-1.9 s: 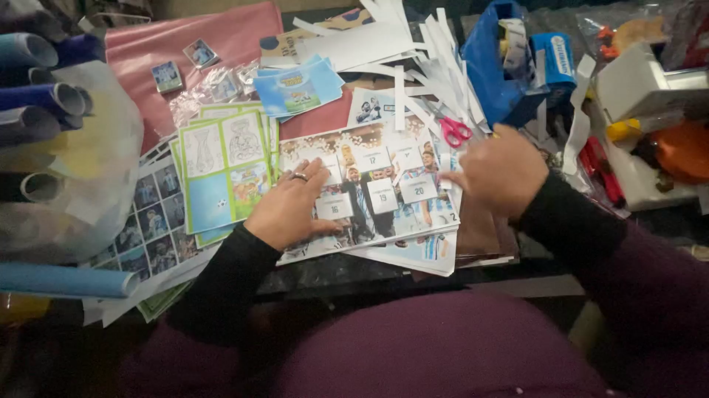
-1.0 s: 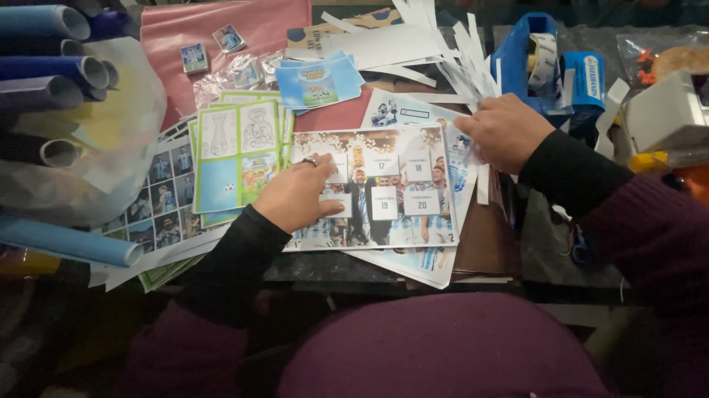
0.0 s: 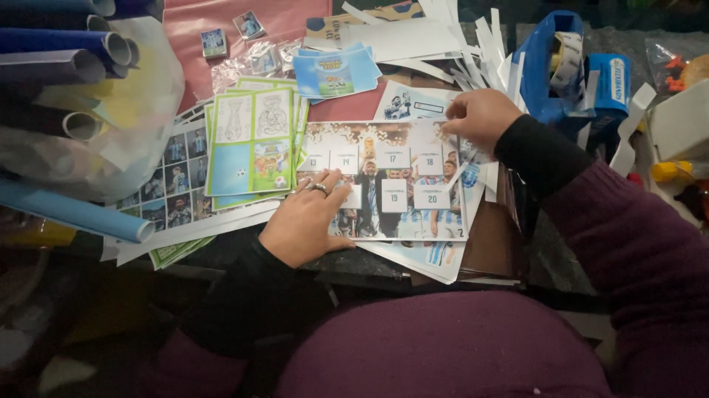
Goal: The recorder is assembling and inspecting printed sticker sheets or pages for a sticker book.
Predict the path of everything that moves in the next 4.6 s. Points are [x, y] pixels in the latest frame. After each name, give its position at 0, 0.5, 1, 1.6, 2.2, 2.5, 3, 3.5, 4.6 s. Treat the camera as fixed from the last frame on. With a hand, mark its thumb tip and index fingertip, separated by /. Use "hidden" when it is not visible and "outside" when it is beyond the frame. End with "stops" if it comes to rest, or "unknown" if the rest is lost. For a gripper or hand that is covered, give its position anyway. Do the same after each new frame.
team photo album sheet numbered 13–20: [380, 181] [382, 179] [384, 173] [375, 142] [421, 173] [455, 139] [396, 140] [387, 141] [396, 141]
stack of album pages with light blue numbered sheet: [382, 185] [384, 183] [386, 176] [379, 142] [423, 176] [457, 143] [399, 142] [389, 143] [398, 145]
left hand: [351, 246]/[346, 188] [352, 241]/[343, 196] [347, 231]/[345, 211] [314, 190]/[302, 198] [358, 249]/[353, 205] [323, 160]/[312, 135] [313, 143]/[319, 128] [309, 142]/[318, 131] [309, 126]/[310, 112]
right hand: [446, 128]/[454, 116] [459, 117]/[463, 106] [473, 156]/[464, 135] [468, 155]/[462, 111] [501, 136]/[492, 134] [559, 120]/[561, 133] [484, 123]/[479, 120] [487, 111]/[464, 116] [487, 122]/[480, 125]

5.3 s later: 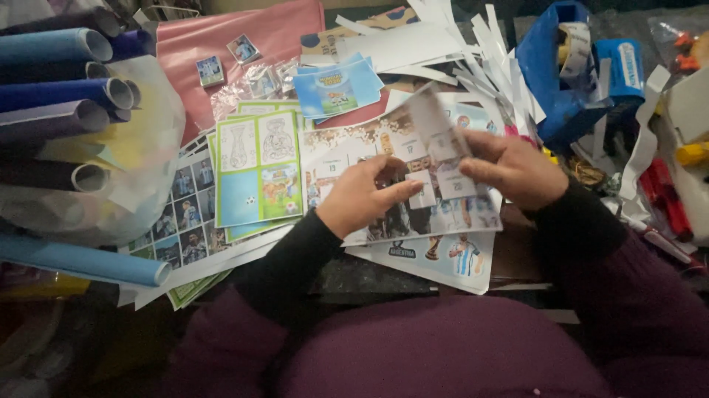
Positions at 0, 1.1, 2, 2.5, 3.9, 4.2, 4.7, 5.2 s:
stack of album pages with light blue numbered sheet: [408, 180] [418, 164] [418, 160] [414, 158] [406, 164] [413, 165] [417, 163] [419, 166]
left hand: [417, 188]/[403, 171] [411, 171]/[418, 167] [390, 168]/[401, 165] [377, 159]/[389, 158] [402, 168]/[407, 157] [412, 174]/[420, 163] [443, 221]/[452, 178] [438, 227]/[454, 188]
right hand: [462, 164]/[449, 140] [430, 191]/[430, 144] [486, 139]/[472, 148] [480, 144]/[478, 156] [429, 207]/[422, 170] [443, 175]/[435, 151] [477, 142]/[463, 146] [481, 157]/[493, 123]

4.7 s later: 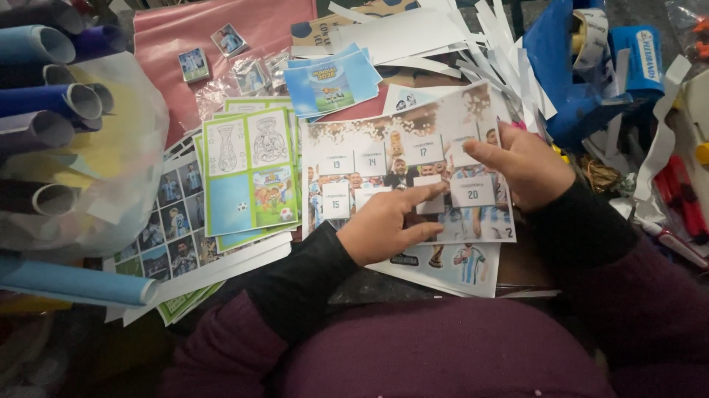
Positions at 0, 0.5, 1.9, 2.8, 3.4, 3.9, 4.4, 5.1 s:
team photo album sheet numbered 13–20: [407, 174] [408, 175] [438, 135] [415, 103] [360, 99] [411, 132] [411, 142] [415, 144]
stack of album pages with light blue numbered sheet: [409, 177] [412, 178] [357, 215] stops
left hand: [439, 232]/[447, 184] [433, 236]/[450, 195] [324, 128]/[332, 121] [311, 120]/[319, 116] [346, 141]/[353, 120] [365, 158]/[379, 149] [379, 165]/[387, 152] [385, 170]/[393, 155]
right hand: [474, 144]/[459, 146] [478, 158]/[492, 122] [552, 90]/[552, 99] [489, 129]/[478, 129] [380, 207]/[383, 172] [424, 154]/[437, 97] [412, 159]/[427, 106] [410, 152]/[420, 115]

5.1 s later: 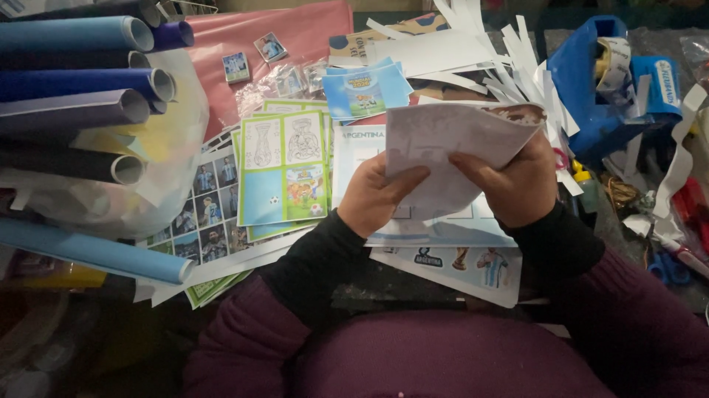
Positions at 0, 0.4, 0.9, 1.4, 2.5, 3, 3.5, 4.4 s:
team photo album sheet numbered 13–20: [454, 153] [455, 149] [456, 151] [454, 162] [455, 165] [486, 133] [481, 134] [472, 136]
left hand: [422, 175]/[430, 162] [420, 171]/[431, 160] [420, 173]/[425, 158] [419, 150]/[429, 137] [416, 153]/[432, 134] [421, 157]/[424, 97] [338, 99]/[351, 96] [412, 147]/[422, 157]
right hand: [452, 158]/[463, 126] [457, 156]/[463, 119] [454, 156]/[463, 122] [451, 163]/[465, 128] [445, 169]/[451, 137] [490, 136]/[499, 109] unknown

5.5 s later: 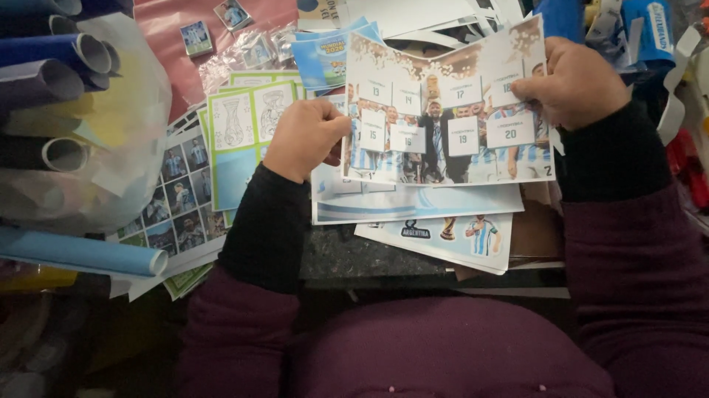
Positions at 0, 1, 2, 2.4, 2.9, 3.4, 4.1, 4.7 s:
team photo album sheet numbered 13–20: [445, 111] [459, 50] [444, 69] [444, 75] [445, 81] [444, 86] [431, 82] [426, 75]
left hand: [346, 122]/[341, 136] [340, 216]/[333, 176] [332, 217]/[329, 184] [332, 216]/[329, 185] [334, 217]/[330, 185] [339, 142]/[321, 119] [316, 89]/[327, 98] [312, 87]/[322, 99]
right hand: [523, 96]/[524, 81] [565, 42]/[572, 45] [541, 40]/[544, 44] [537, 43]/[541, 45] [534, 44]/[538, 40] [534, 43]/[540, 44] [535, 46]/[539, 46] [554, 28]/[546, 32]

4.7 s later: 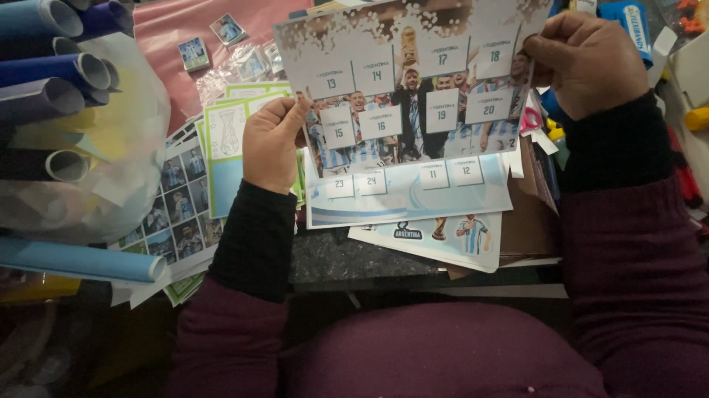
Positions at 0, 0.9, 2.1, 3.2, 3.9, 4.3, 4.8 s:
team photo album sheet numbered 13–20: [412, 86] [407, 88] [378, 73] [373, 79] stops
left hand: [303, 100]/[312, 112] [301, 101]/[305, 114] [272, 90]/[284, 96] stops
right hand: [532, 38]/[526, 42] [532, 36]/[525, 49] [514, 62]/[512, 69] [493, 109]/[501, 107] [481, 110]/[484, 99] [487, 112]/[484, 105] [483, 105]/[485, 95]

